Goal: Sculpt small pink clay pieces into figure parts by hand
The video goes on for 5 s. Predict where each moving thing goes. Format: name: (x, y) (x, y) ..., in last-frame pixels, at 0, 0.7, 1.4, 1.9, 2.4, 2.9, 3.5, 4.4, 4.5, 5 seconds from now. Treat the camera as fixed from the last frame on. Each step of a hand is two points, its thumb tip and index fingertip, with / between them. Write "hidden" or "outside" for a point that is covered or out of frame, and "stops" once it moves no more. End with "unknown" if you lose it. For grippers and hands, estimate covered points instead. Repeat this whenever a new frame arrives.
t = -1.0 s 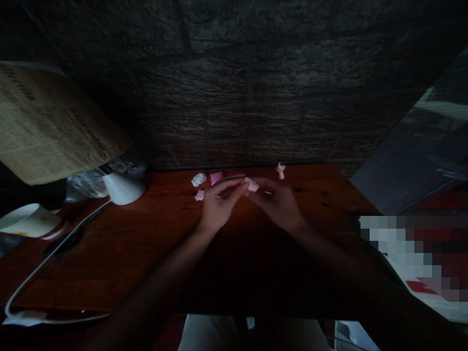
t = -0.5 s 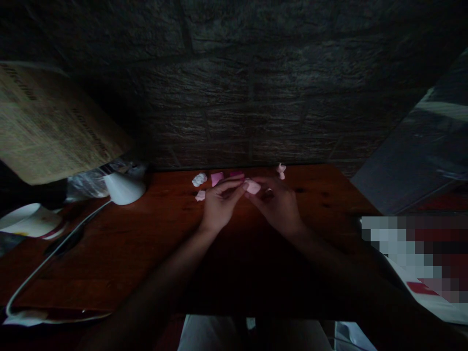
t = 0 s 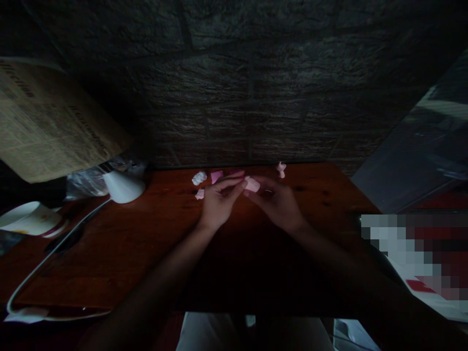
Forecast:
left hand: (246, 185)/(248, 180) (248, 186)/(248, 183) (248, 185)/(247, 183) (247, 184)/(248, 183) (246, 185)/(247, 182) (246, 186)/(246, 183) (246, 188)/(249, 175) (244, 188)/(256, 177) (245, 189)/(257, 179) (253, 197)/(258, 177)
right hand: (245, 193)/(244, 180) (251, 190)/(246, 181) (250, 192)/(246, 179) (255, 188)/(244, 181) (250, 189)/(249, 176) (248, 190)/(248, 177) (247, 190)/(246, 180) (246, 191)/(243, 180) (247, 191)/(244, 180) (248, 195)/(242, 183)

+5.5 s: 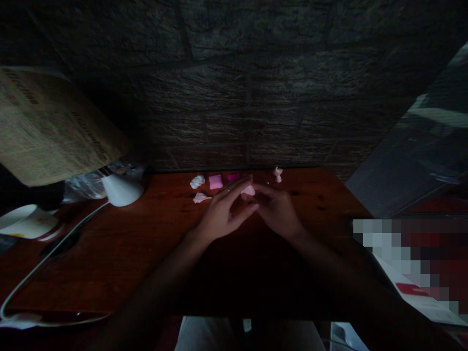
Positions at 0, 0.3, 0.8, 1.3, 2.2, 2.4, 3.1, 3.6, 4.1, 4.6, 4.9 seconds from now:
light pink clay piece: (249, 190) (250, 184) (245, 184) (243, 185) (245, 181) (245, 182) (245, 183) (248, 187) stops
left hand: (254, 207)/(258, 181) (250, 200)/(251, 171) (246, 191)/(244, 178) (245, 189)/(238, 174) (245, 189)/(237, 179) (244, 189)/(239, 183) (246, 193)/(242, 183) (246, 195)/(243, 185) (247, 196)/(245, 185) (248, 197)/(244, 180) (248, 197)/(244, 181)
right hand: (244, 198)/(239, 187) (247, 192)/(242, 182) (246, 193)/(241, 178) (244, 197)/(243, 183) (246, 193)/(245, 183) (246, 193)/(246, 184) (245, 196)/(245, 187) (258, 185)/(250, 182) (251, 195)/(247, 184) (255, 190)/(252, 183) (252, 190)/(249, 185)

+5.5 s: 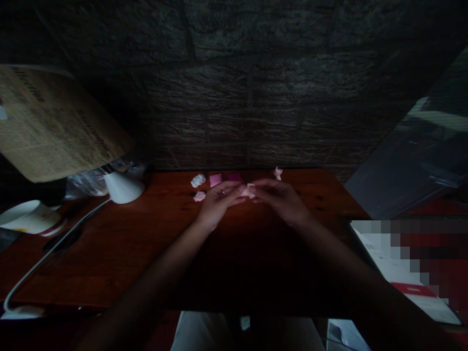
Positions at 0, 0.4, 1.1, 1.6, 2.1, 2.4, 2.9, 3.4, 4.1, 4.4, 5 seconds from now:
light pink clay piece: (249, 191) (246, 193) (246, 194) (248, 197) (243, 199) (245, 196) (245, 194) (246, 197) (245, 199) (247, 197) (248, 191)
left hand: (246, 189)/(244, 185) (244, 188)/(245, 185) (246, 189)/(248, 189) (246, 190)/(247, 188) (245, 192)/(244, 189) (246, 188)/(247, 188) (248, 192)/(247, 189) (249, 192)/(251, 190) (247, 188)/(248, 191) (249, 194)/(251, 189) (255, 200)/(253, 186)
right hand: (250, 190)/(248, 188) (248, 196)/(242, 185) (247, 196)/(243, 189) (246, 200)/(244, 190) (247, 199)/(244, 192) (249, 192)/(250, 185) (249, 193)/(246, 188) (247, 196)/(244, 192) (245, 195)/(244, 197) (248, 193)/(245, 194) (250, 188)/(249, 189)

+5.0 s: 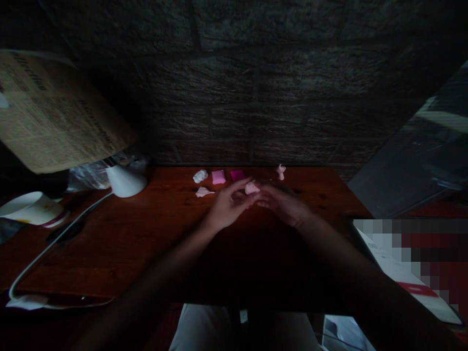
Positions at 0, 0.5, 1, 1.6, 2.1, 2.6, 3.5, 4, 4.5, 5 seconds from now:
light pink clay piece: (252, 187) (249, 188) (249, 191) (250, 193) (253, 199) (252, 203) (250, 200) (247, 199) (247, 195) (250, 185)
left hand: (258, 196)/(256, 182) (255, 195)/(254, 181) (256, 197)/(256, 180) (255, 198)/(259, 187) (263, 211)/(266, 196) (262, 217)/(263, 199) (255, 208)/(256, 197) (257, 209)/(262, 192) (255, 202)/(254, 182) (251, 195)/(248, 180)
right hand: (254, 184)/(252, 185) (251, 185)/(248, 180) (249, 185)/(245, 182) (251, 183)/(246, 186) (250, 190)/(244, 190) (248, 201)/(241, 190) (248, 197)/(241, 193) (248, 199)/(241, 194) (246, 188)/(242, 185) (248, 183)/(243, 184)

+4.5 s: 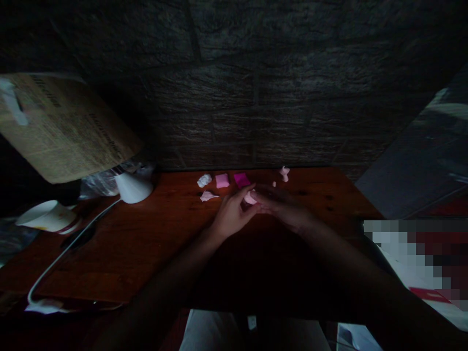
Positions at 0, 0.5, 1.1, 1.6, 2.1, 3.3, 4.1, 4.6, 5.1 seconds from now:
light pink clay piece: (251, 198) (253, 188) (251, 192) (250, 193) (251, 198) (249, 195) (252, 202) (254, 211) (257, 208)
left hand: (259, 205)/(257, 185) (254, 198)/(252, 183) (252, 198)/(255, 187) (251, 196)/(258, 188) (261, 209)/(264, 191) (255, 203)/(251, 199) (260, 218)/(258, 214) (259, 218)/(264, 215) (263, 212)/(262, 209)
right hand: (250, 191)/(245, 188) (252, 187)/(246, 187) (249, 191)/(246, 189) (248, 193)/(243, 194) (252, 198)/(246, 199) (252, 204)/(247, 191) (254, 206)/(244, 192) (252, 207)/(248, 207) (253, 200)/(251, 200)

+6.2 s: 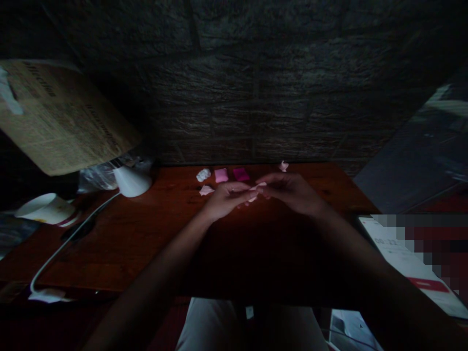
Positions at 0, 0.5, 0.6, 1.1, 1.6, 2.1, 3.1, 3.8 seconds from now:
left hand: (257, 195)/(258, 193) (254, 196)/(254, 190) (254, 196)/(255, 188) (254, 191)/(255, 184) (254, 194)/(260, 189) (254, 192)/(256, 190) (254, 191)/(254, 187) (251, 193)/(250, 196)
right hand: (257, 190)/(255, 187) (256, 192)/(252, 186) (256, 190)/(253, 187) (256, 185)/(251, 185) (255, 191)/(249, 187) (255, 190)/(249, 187) (256, 187)/(248, 185) (252, 193)/(245, 192)

